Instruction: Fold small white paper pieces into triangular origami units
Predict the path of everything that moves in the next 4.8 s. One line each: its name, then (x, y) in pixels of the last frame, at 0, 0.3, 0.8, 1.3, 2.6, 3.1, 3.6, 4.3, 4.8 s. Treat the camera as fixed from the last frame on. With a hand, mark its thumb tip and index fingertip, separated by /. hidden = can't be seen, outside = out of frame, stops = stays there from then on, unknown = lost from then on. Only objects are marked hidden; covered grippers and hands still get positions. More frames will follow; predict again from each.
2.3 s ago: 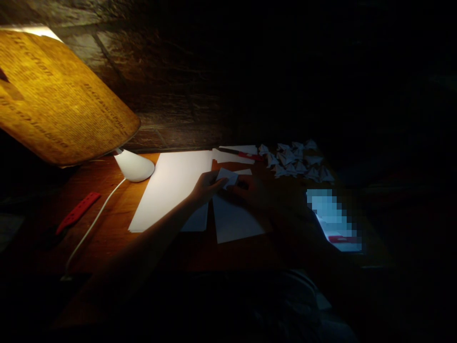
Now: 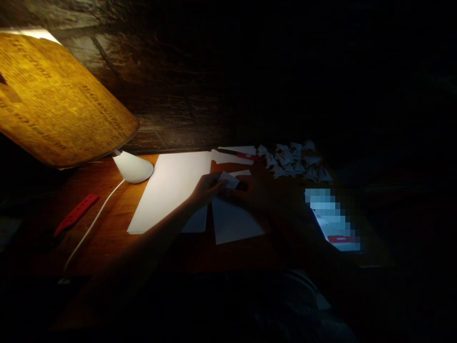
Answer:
left hand: (232, 181)/(226, 186) (232, 185)/(229, 185) (230, 183)/(227, 184) (232, 184)/(231, 183) (231, 186)/(227, 188) (232, 186)/(228, 189) (231, 187)/(226, 192) (232, 186)/(228, 192) (229, 190)/(222, 194)
right hand: (225, 192)/(230, 192) (226, 191)/(230, 192) (234, 185)/(234, 183) (235, 182)/(230, 181) (229, 179)/(233, 179) (231, 178)/(232, 180) (231, 180)/(234, 181) (228, 181)/(233, 180) (227, 182)/(231, 187)

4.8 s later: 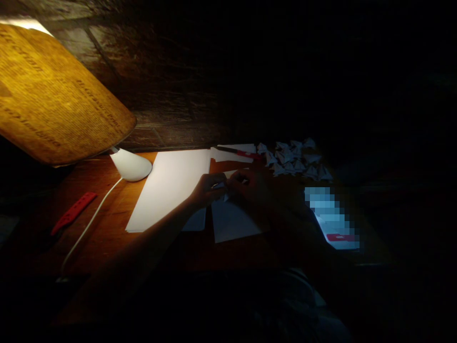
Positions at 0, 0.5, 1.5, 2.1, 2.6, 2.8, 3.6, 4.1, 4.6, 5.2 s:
small folded white paper: (224, 187) (224, 186) (224, 184) (225, 185) (222, 182) (222, 180) (227, 180) stops
left hand: (228, 189)/(221, 192) (230, 188)/(220, 191) (229, 186)/(221, 189) (229, 188)/(223, 190) (229, 188)/(224, 188) (227, 185)/(223, 184) (231, 186)/(224, 184) (230, 180)/(221, 185) (228, 179)/(219, 172) (222, 176)/(223, 176)
right hand: (227, 180)/(230, 185) (228, 180)/(230, 184) (230, 179)/(232, 185) (228, 185)/(231, 186) (230, 180)/(233, 183) (230, 180)/(233, 184) (223, 191)/(224, 191) (224, 190)/(225, 191) (225, 189)/(226, 190) (226, 186)/(229, 189)

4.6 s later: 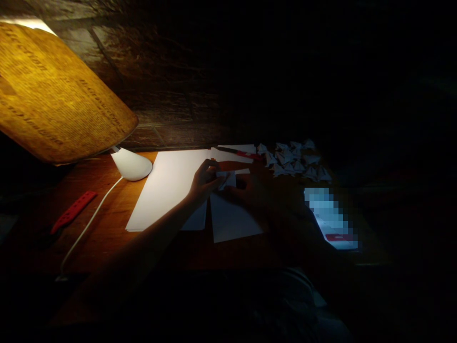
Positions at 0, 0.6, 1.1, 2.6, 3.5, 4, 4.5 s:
right hand: (225, 189)/(226, 190) (226, 186)/(229, 189) (224, 184)/(236, 190) (234, 182)/(230, 185) (228, 177)/(232, 187) (225, 179)/(234, 188) (225, 180)/(233, 189)

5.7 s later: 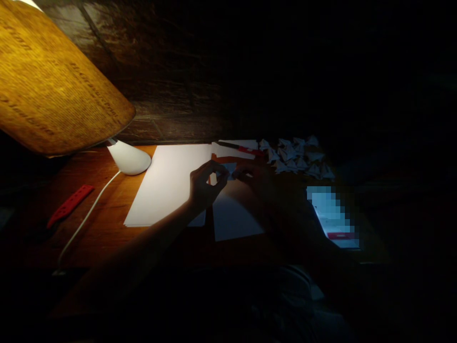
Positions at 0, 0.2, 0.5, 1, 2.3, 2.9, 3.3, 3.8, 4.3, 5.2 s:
small folded white paper: (228, 171) (228, 170) (228, 169) (228, 171) (230, 173) (226, 175) (226, 174) (227, 180) stops
left hand: (223, 175)/(226, 176) (225, 174)/(225, 175) (225, 173)/(223, 173) (224, 173)/(223, 173) (225, 175)/(222, 173) (232, 180)/(226, 175) (232, 178)/(226, 175) (232, 184)/(229, 182) (236, 185)/(229, 188) (235, 187)/(229, 190)
right hand: (231, 170)/(235, 177) (231, 169)/(235, 175) (229, 168)/(234, 177) (228, 171)/(238, 172) (226, 175)/(234, 183) (235, 170)/(236, 178) (230, 176)/(232, 176) (231, 176)/(233, 180) (232, 174)/(237, 179) (226, 180)/(235, 184)

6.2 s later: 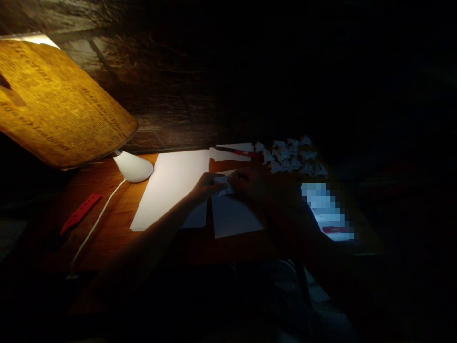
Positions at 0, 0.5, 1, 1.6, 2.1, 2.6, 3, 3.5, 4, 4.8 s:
left hand: (229, 186)/(224, 187) (232, 187)/(222, 190) (232, 186)/(226, 191) (231, 187)/(225, 190) (224, 174)/(223, 181) (226, 178)/(224, 181) stops

